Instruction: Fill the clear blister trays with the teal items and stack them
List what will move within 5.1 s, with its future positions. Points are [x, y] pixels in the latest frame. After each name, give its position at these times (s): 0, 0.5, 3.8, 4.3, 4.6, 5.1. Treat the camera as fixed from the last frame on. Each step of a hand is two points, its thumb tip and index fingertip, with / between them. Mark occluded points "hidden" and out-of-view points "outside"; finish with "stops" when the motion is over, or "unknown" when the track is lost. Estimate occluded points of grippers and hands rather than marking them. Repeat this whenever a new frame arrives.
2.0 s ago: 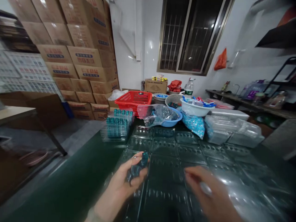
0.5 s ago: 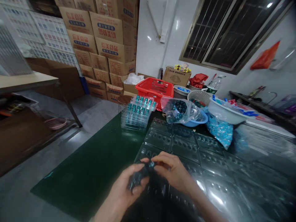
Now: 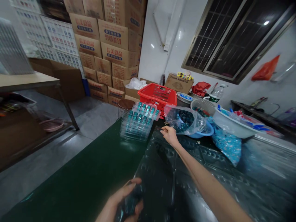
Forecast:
handful of teal plastic pieces: [130, 202] [128, 201] hidden [129, 218] outside outside
right hand: [161, 131]/[161, 130] [156, 129]/[158, 128] [160, 132]/[162, 131] [138, 187]/[135, 177] [143, 200]/[142, 200] [149, 199]/[147, 200]

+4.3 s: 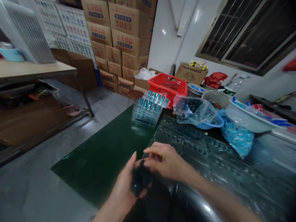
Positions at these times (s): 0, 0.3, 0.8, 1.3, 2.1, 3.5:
handful of teal plastic pieces: [140, 178] [145, 187] [147, 193] [144, 195] [145, 197] [141, 180]
left hand: [138, 155]/[152, 162] [146, 162]/[155, 171] [154, 171]/[154, 173] [151, 183]/[148, 184] [156, 171]/[152, 174] [153, 174]/[154, 179]
right hand: [148, 158]/[145, 151] [152, 167]/[151, 167] [157, 167]/[155, 167] [164, 155]/[164, 159] [162, 166]/[159, 164] [160, 173]/[149, 168]

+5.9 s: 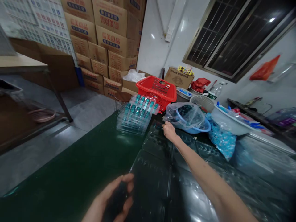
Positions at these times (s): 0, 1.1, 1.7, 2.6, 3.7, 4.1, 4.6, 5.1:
handful of teal plastic pieces: [118, 199] outside outside [132, 202] outside outside outside outside
small teal plastic piece: hidden [150, 195] [149, 196] [167, 128] hidden hidden hidden hidden
small teal plastic piece: hidden hidden hidden hidden hidden [158, 205] [159, 203] [161, 200]
left hand: [125, 178]/[132, 174] [142, 201]/[145, 195] [146, 190]/[148, 196] [141, 176]/[145, 178] [144, 194]/[152, 186] [155, 201]/[161, 200] [160, 203]/[158, 206] [162, 202]/[159, 197]
right hand: [162, 128]/[163, 127] [155, 196]/[148, 189] [151, 203]/[146, 199] [166, 128]/[167, 127] [155, 214]/outside [163, 202]/[159, 210] [164, 201]/[162, 207] [161, 204]/[160, 209]

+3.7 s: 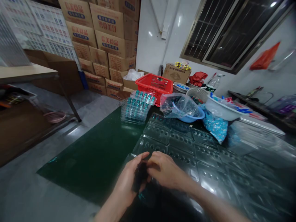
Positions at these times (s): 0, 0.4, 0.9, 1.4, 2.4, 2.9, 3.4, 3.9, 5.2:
handful of teal plastic pieces: [140, 175] [143, 179] [145, 179] [147, 177] [140, 162] [139, 160] [135, 167] [136, 169] [138, 168]
small teal plastic piece: hidden [152, 162] [153, 161] [154, 159] [169, 120] hidden hidden hidden hidden
left hand: [143, 155]/[149, 154] [150, 158]/[155, 160] [153, 159]/[153, 164] [154, 158]/[154, 159] [147, 148]/[149, 153] [140, 145]/[147, 147] [136, 147]/[140, 152] [142, 151]/[143, 149] [144, 153]/[145, 155]
right hand: [151, 169]/[151, 174] [157, 161]/[153, 166] [157, 161]/[156, 164] [154, 160]/[154, 164] [170, 120]/[170, 119] [168, 121]/[169, 119] [140, 164]/[136, 161] [144, 148]/[144, 154] [147, 159]/[144, 155]

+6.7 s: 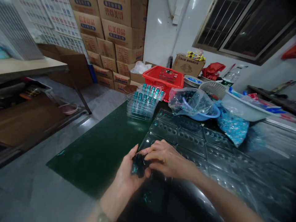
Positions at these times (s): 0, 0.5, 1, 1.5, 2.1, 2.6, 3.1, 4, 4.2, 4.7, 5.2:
handful of teal plastic pieces: [139, 165] [140, 177] [146, 181] [149, 175] [146, 162] [137, 161] [139, 159] [153, 173] [153, 172] [152, 156] [154, 142]
small teal plastic piece: hidden [152, 161] [156, 162] [159, 158] [156, 148] [161, 123] [156, 123] stops
small teal plastic piece: hidden hidden hidden hidden hidden hidden hidden hidden hidden [161, 143] [163, 132]
left hand: [141, 145]/[146, 151] [152, 156]/[155, 160] [156, 161]/[157, 158] [161, 159]/[159, 165] [153, 144]/[155, 152] [142, 144]/[147, 147] [138, 144]/[145, 143] [162, 155]/[161, 156] [163, 157]/[162, 159] [162, 146]/[158, 142] [161, 134]/[157, 131]
right hand: [151, 166]/[147, 165] [156, 159]/[152, 159] [162, 165]/[161, 168] [162, 155]/[161, 158] [160, 146]/[159, 144] [161, 124]/[161, 124] [153, 152]/[151, 145] [162, 151]/[165, 155] [161, 152]/[166, 157] [162, 148]/[163, 146] [166, 131]/[166, 131]

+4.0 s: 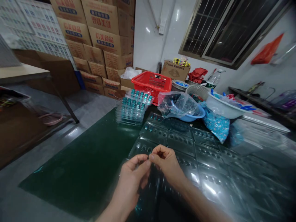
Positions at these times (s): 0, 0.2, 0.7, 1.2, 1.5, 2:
handful of teal plastic pieces: [141, 179] [141, 179] [141, 162] [143, 147] [129, 154] [130, 157]
small teal plastic piece: hidden hidden [150, 148] [152, 137] [156, 129] hidden
left hand: [150, 160]/[150, 161] [152, 161]/[150, 164] [151, 151]/[147, 147] [150, 138]/[147, 136] [136, 142]/[136, 142] [130, 143]/[136, 144]
right hand: [150, 156]/[153, 159] [149, 157]/[154, 161] [151, 153]/[151, 150] [155, 135]/[155, 135] [157, 129]/[157, 128] [155, 131]/[156, 125]

